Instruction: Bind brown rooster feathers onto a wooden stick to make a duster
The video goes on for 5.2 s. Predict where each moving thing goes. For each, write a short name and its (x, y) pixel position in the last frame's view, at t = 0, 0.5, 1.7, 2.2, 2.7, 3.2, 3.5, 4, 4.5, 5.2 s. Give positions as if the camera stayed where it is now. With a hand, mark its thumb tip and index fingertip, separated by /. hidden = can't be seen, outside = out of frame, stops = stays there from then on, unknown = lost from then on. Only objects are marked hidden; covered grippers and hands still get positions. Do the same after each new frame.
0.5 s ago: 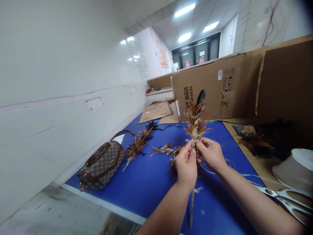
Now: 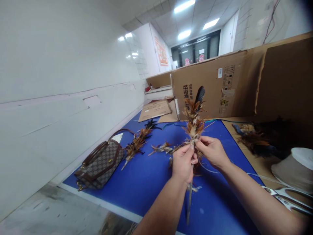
wooden stick bound with brown and black feathers: (195, 132) (192, 130) (198, 130) (204, 125) (194, 133) stops
thin white binding ribbon: (210, 170) (210, 171) (233, 164) (243, 167) (212, 170) (212, 170) (214, 169) (216, 170) stops
left hand: (197, 145)/(199, 148) (191, 145)/(194, 144) (194, 147)/(197, 141) (205, 149)/(206, 148) (198, 146)/(195, 141) (195, 147)/(197, 149) (199, 149)/(200, 156) (199, 151)/(200, 156) (200, 150)/(196, 156) (204, 151)/(195, 155)
right hand: (194, 141)/(194, 147) (193, 140)/(193, 147) (196, 141)/(196, 146) (199, 141)/(202, 146) (195, 142)/(196, 149) (194, 140)/(197, 149) (195, 139)/(199, 148) (195, 141)/(200, 151) (196, 141)/(201, 152) (196, 144)/(199, 153)

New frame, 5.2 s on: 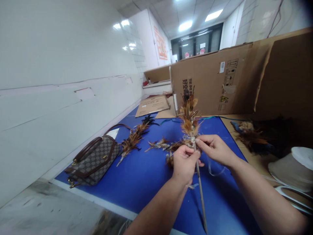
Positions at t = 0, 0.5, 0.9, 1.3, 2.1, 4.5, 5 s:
wooden stick bound with brown and black feathers: (192, 131) (197, 132) (197, 134) (197, 133) (202, 127) hidden hidden
brown feather tuft: (157, 145) (157, 145) (157, 145) (157, 145) (157, 145) (159, 140) (167, 146)
thin white binding ribbon: (214, 172) (219, 169) (222, 170) (219, 169) (220, 171) hidden hidden
left hand: (203, 149)/(193, 153) (202, 151)/(193, 151) (199, 151)/(193, 146) (198, 150)/(193, 145) (198, 148)/(198, 145) (157, 145)/(160, 143) (167, 147)/(167, 147)
right hand: (195, 141)/(197, 151) (198, 143)/(201, 151) (197, 144)/(200, 152) (197, 145)/(200, 150) (195, 137)/(198, 144) unknown

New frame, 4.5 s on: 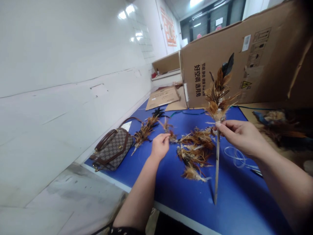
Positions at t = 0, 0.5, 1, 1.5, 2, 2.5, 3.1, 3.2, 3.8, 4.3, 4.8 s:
wooden stick bound with brown and black feathers: hidden hidden (217, 118) (216, 119) (215, 118) (208, 121) (207, 121) (207, 121) (206, 122) (207, 123) (210, 122)
brown feather tuft: (169, 132) (179, 139) (178, 129) (182, 138) (186, 127) (203, 131) hidden hidden hidden hidden hidden
thin white binding ribbon: hidden hidden (236, 158) (236, 158) (235, 158) (234, 163) (234, 164) (234, 164) (234, 164) (236, 164) (240, 165)
left hand: (167, 138)/(171, 135) (178, 139)/(178, 140) (174, 133)/(172, 128) (178, 137)/(179, 137) (180, 137)/(179, 134) (210, 137)/(208, 137) (210, 137)/(207, 141) (210, 137)/(207, 141) (209, 137)/(205, 142) (210, 138)/(205, 143) (210, 139)/(208, 143)

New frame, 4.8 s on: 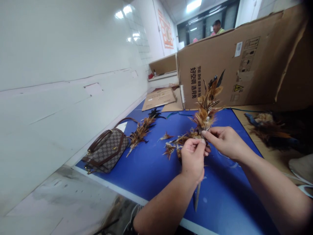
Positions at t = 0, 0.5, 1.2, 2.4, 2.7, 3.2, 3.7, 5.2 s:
wooden stick bound with brown and black feathers: (204, 123) (209, 118) (207, 120) (200, 123) (199, 123) (196, 122) (201, 123) (199, 121)
small brown feather tuft: (167, 136) (167, 134) (167, 132) (195, 133) hidden hidden hidden hidden
thin white binding ribbon: (232, 164) (228, 156) (227, 158) (226, 163) (237, 164) (261, 167) (266, 169) (268, 170)
left hand: (204, 139)/(202, 143) (169, 134)/(170, 136) (167, 134)/(167, 136) (205, 140)/(200, 142) (201, 138)/(198, 142) (198, 137)/(196, 139) (197, 139)/(200, 140) (195, 140)/(196, 143)
right hand: (202, 133)/(210, 145) (206, 129)/(217, 140) (203, 129)/(215, 141) (199, 133)/(202, 145) (197, 134)/(200, 145) (196, 134)/(197, 144) (195, 134)/(203, 147) (195, 137)/(198, 147)

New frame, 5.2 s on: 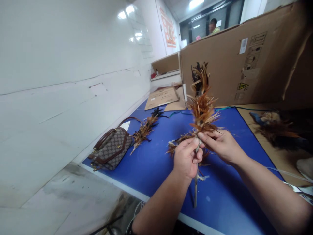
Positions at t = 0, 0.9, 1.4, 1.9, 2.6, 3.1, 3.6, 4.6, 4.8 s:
thin white binding ribbon: (274, 170) (273, 169) (273, 170) (272, 171) (271, 170) (242, 156) (243, 157) (240, 156) (240, 156)
left hand: (198, 139)/(199, 142) (199, 138)/(199, 140) (198, 139)/(200, 136) (199, 145)/(202, 136) (198, 138)/(194, 134) (196, 140)/(202, 142) (198, 140)/(201, 137) (196, 138)/(198, 136) (195, 140)/(198, 138)
right hand: (198, 136)/(201, 146) (198, 138)/(199, 147) (198, 133)/(202, 145) (196, 135)/(202, 143) (196, 136)/(199, 145) (194, 136)/(204, 148) (199, 133)/(199, 145) (197, 136)/(198, 146) (196, 137)/(194, 144)

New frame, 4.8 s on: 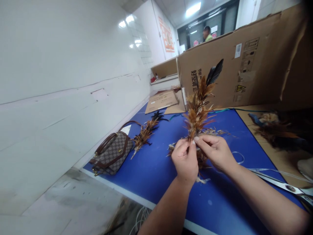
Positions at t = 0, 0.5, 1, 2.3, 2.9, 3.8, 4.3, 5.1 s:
wooden stick bound with brown and black feathers: (196, 121) (194, 121) (197, 117) (199, 116) (210, 116) (197, 119) (204, 118) (201, 118)
thin white binding ribbon: (238, 158) (241, 158) (247, 161) (244, 160) (249, 161) (232, 164) (230, 165) (233, 165)
left hand: (194, 142)/(197, 140) (192, 142)/(197, 144) (197, 139)/(197, 137) (197, 142)/(200, 141) (199, 142)/(201, 142) (205, 144)/(203, 148) (206, 144)/(194, 149) (212, 152)/(199, 151)
right hand: (195, 140)/(194, 147) (192, 139)/(192, 149) (200, 134)/(199, 145) (199, 133)/(204, 143) (199, 136)/(198, 142) (202, 138)/(206, 150) (199, 140)/(201, 147) (203, 140)/(205, 149)

